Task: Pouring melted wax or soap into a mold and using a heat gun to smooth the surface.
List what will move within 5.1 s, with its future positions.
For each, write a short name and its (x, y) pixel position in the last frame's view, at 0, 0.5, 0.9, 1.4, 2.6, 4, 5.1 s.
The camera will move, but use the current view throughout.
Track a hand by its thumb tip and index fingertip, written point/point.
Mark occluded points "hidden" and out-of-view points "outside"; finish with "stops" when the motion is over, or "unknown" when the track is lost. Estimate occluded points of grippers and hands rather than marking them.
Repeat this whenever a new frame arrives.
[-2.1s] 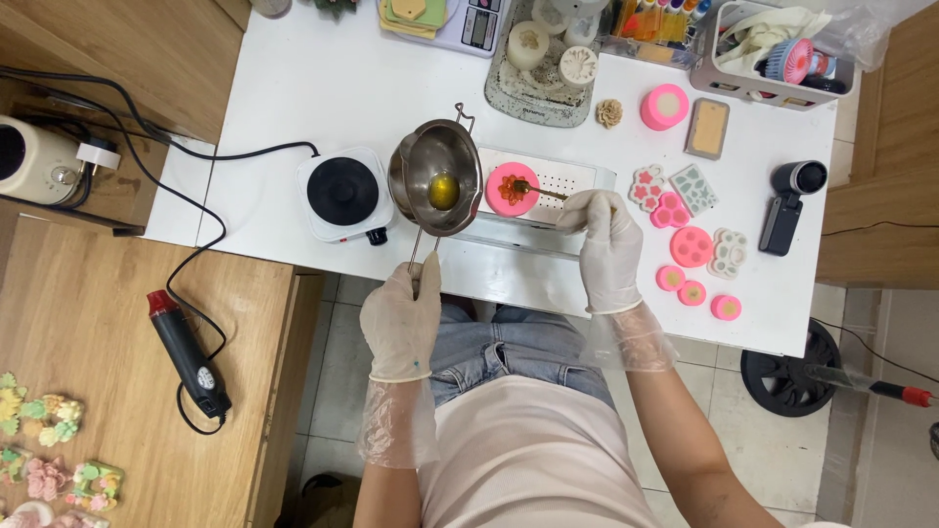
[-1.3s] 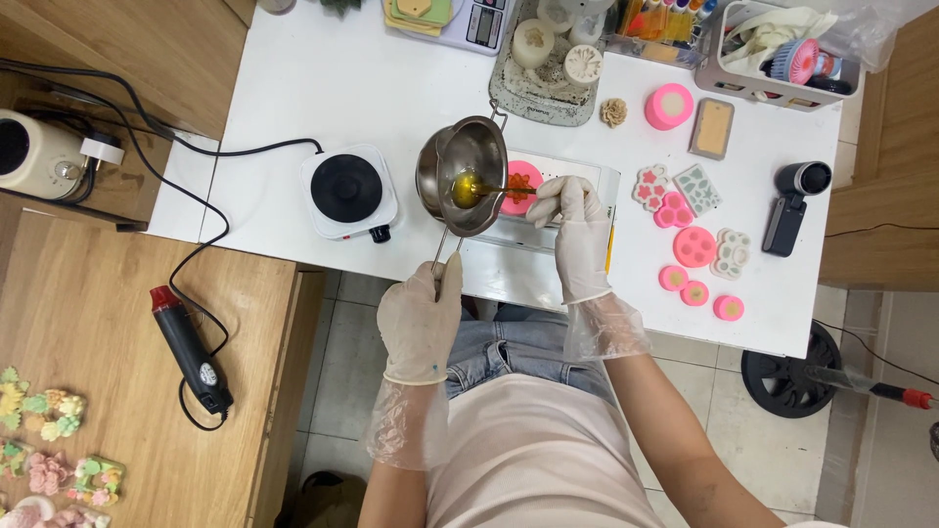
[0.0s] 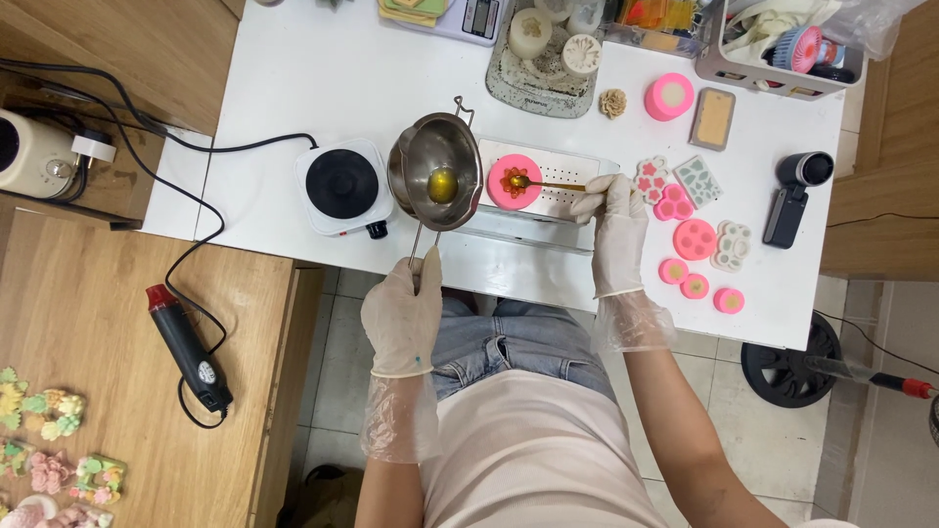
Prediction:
steel melting pot with wire handle: (436, 172) (435, 172) (433, 171) (432, 170) (367, 192) (327, 174) (327, 174)
small gold spoon: (546, 183) (544, 184) (539, 182) (536, 187) (382, 218) (346, 195) (346, 195)
black heat gun with red nozzle: (188, 348) (188, 348) (188, 348) (188, 348) (188, 348) (145, 364) (8, 477)
left hand: (434, 255)/(427, 272) (434, 256)/(427, 274) (433, 255)/(426, 272) (431, 254)/(424, 273) (385, 265)/(399, 288) (166, 358)/(151, 368) (389, 448)/(342, 426)
right hand: (621, 177)/(591, 190) (612, 179)/(585, 190) (599, 181)/(572, 195) (566, 207)/(558, 218) (414, 252)/(400, 234) (490, 259)/(478, 242) (464, 304)/(449, 275)

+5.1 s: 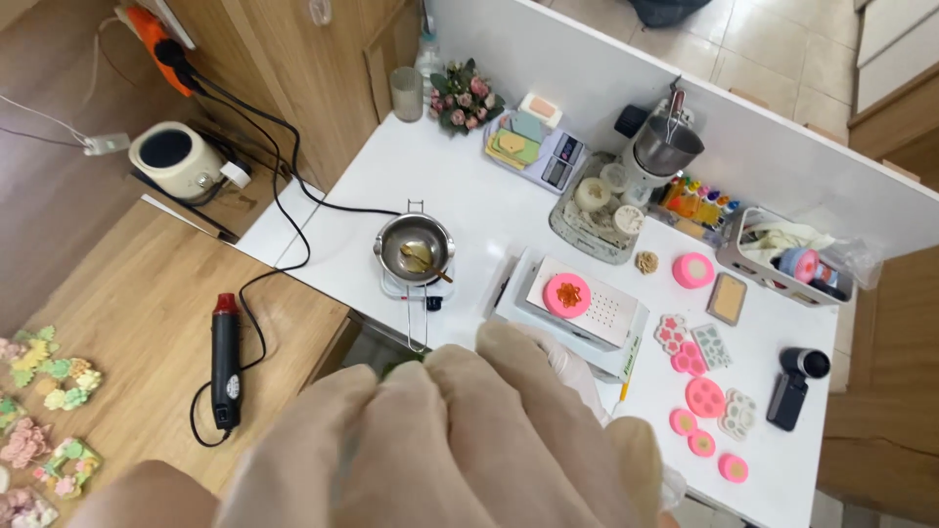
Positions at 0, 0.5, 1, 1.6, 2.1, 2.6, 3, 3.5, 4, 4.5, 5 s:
black heat gun with red nozzle: (226, 361) (230, 346) (245, 358) (333, 389) (400, 364) (466, 354) (493, 346) (489, 335) (479, 338) (472, 342) (483, 341)
left hand: (481, 423)/(433, 411) (274, 348)/(209, 343) (253, 339)/(232, 349) (335, 353)/(324, 353) (388, 362)/(380, 306) (410, 382)/(395, 324) (463, 429)/(455, 382) (435, 360)/(359, 339) (417, 345)/(371, 319) (370, 331)/(336, 296) (366, 322)/(337, 285)
right hand: (522, 359)/(512, 336) (566, 343)/(552, 329) (526, 335)/(511, 322) (366, 489)/(359, 386) (458, 374)/(401, 419) (511, 423)/(462, 392) (537, 384)/(493, 363) (520, 373)/(490, 379) (513, 378)/(485, 387) (502, 382)/(480, 389) (506, 375)/(485, 384)

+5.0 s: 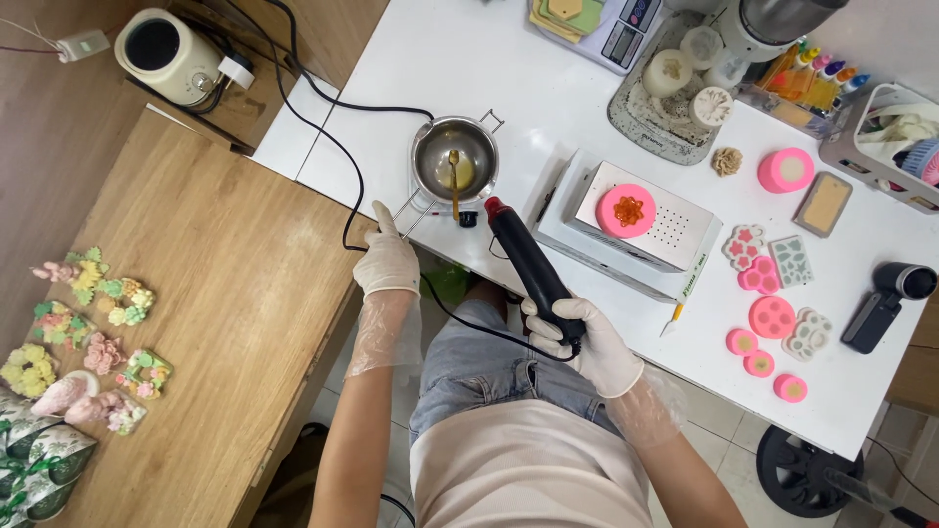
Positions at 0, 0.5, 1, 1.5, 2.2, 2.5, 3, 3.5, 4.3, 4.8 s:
black heat gun with red nozzle: (534, 270) (538, 268) (540, 264) (538, 263) (541, 267) (543, 264) (548, 260) stops
right hand: (559, 305)/(534, 313) (561, 303)/(534, 310) (561, 297)/(534, 306) (562, 294)/(532, 305) (564, 292)/(538, 306) (565, 293)/(538, 307) (573, 289)/(544, 302) (576, 287)/(547, 300) (573, 286)/(546, 302) (578, 284)/(552, 297)

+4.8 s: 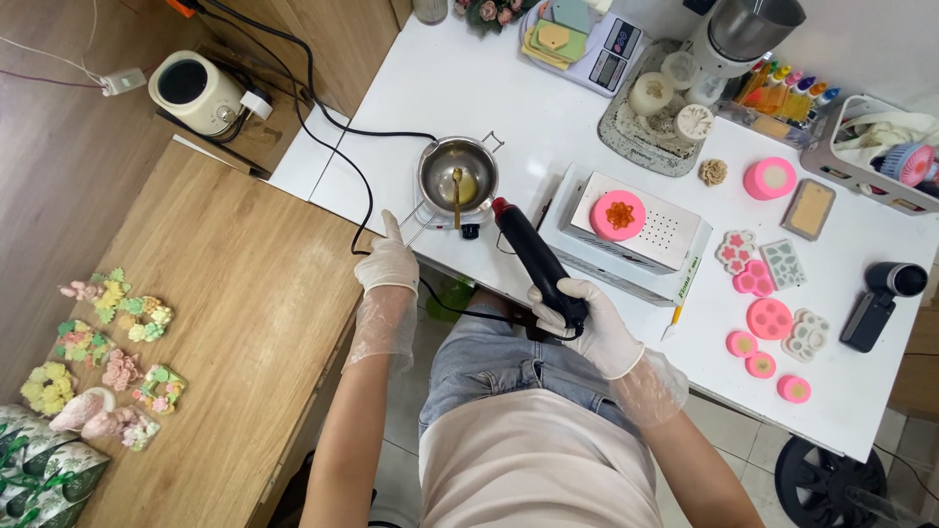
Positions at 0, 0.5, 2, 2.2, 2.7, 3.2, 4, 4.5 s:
black heat gun with red nozzle: (538, 263) (541, 259) (533, 265) (529, 271) (536, 274) (506, 246) (471, 222) (472, 206)
left hand: (407, 250)/(381, 209) (409, 252)/(382, 211) (430, 258)/(396, 230) (434, 257)/(398, 229) (449, 266)/(423, 242) (459, 275)/(430, 254) (456, 275)/(439, 283) (460, 273)/(446, 286)
right hand: (564, 283)/(541, 296) (564, 273)/(541, 279) (554, 278)/(535, 304) (553, 281)/(534, 309) (564, 276)/(541, 295) (523, 223)/(499, 215) (488, 190)/(462, 196) (485, 174)/(465, 178)

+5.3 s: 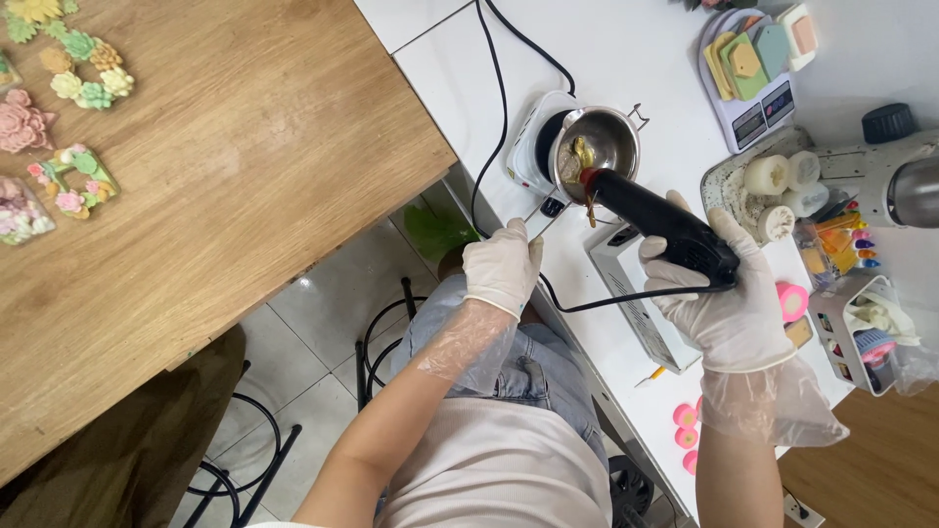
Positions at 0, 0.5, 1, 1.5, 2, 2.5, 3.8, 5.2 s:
steel melting pot with wire handle: (594, 155) (590, 154) (592, 158) (593, 158) (590, 155) (577, 148) (573, 146) (583, 155)
black heat gun with red nozzle: (660, 224) (673, 247) (663, 212) (680, 216) (683, 233) (663, 324) (605, 296) (617, 285)
left hand: (538, 239)/(514, 242) (536, 236)/(513, 239) (536, 237)/(511, 239) (536, 235)/(508, 232) (536, 235)/(505, 232) (538, 239)/(500, 240) (543, 245)/(500, 257) (545, 243)/(504, 257)
right hand: (721, 210)/(671, 193) (736, 236)/(684, 219) (718, 203)/(677, 191) (737, 211)/(699, 194) (733, 230)/(703, 209) (709, 338)/(675, 295) (633, 318)/(612, 271) (653, 300)/(629, 257)

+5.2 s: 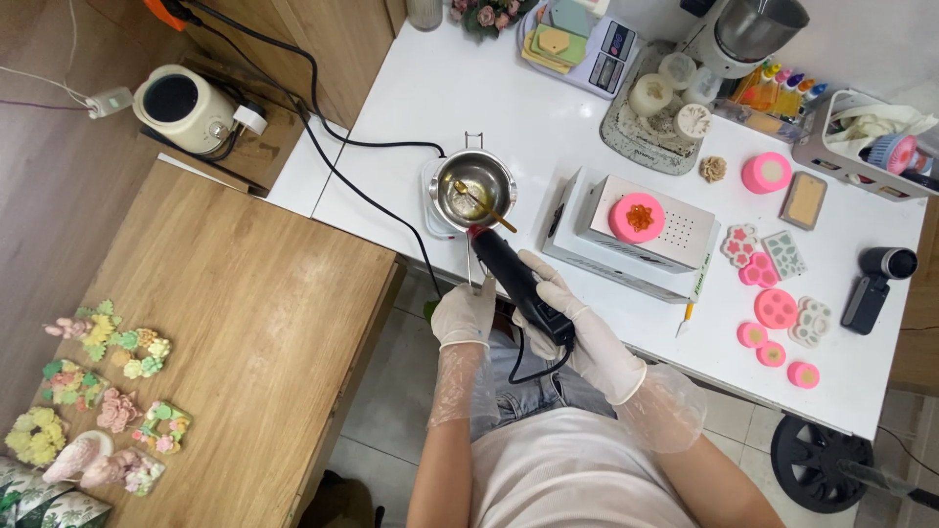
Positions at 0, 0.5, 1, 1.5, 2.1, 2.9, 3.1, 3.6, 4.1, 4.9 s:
steel melting pot with wire handle: (472, 191) (477, 183) (467, 188) (457, 185) (458, 185) (457, 188) (457, 186) (471, 186) (466, 189) (452, 193)
small gold spoon: (486, 207) (486, 202) (476, 205) (472, 203) (474, 201) (473, 207) (473, 205) (487, 205) (483, 206) (465, 217)
black heat gun with red nozzle: (521, 285) (474, 258) (434, 252) (428, 239) (427, 247) (431, 245) (426, 253) (427, 274) (474, 296) (578, 295)
left hand: (491, 274)/(477, 303) (481, 298)/(471, 303) (475, 294)/(466, 297) (442, 297)/(437, 298) (437, 295)/(435, 296) (432, 296)/(437, 295) (431, 294)/(437, 292) (462, 292)/(472, 288) (452, 297)/(468, 289) (431, 279)/(399, 272)
right hand: (547, 280)/(525, 253) (471, 278)/(472, 233) (411, 278)/(431, 231) (404, 260)/(426, 216) (403, 272)/(427, 224) (408, 266)/(436, 221) (403, 280)/(427, 233) (411, 296)/(429, 254) (463, 320)/(471, 275) (610, 296)/(575, 270)

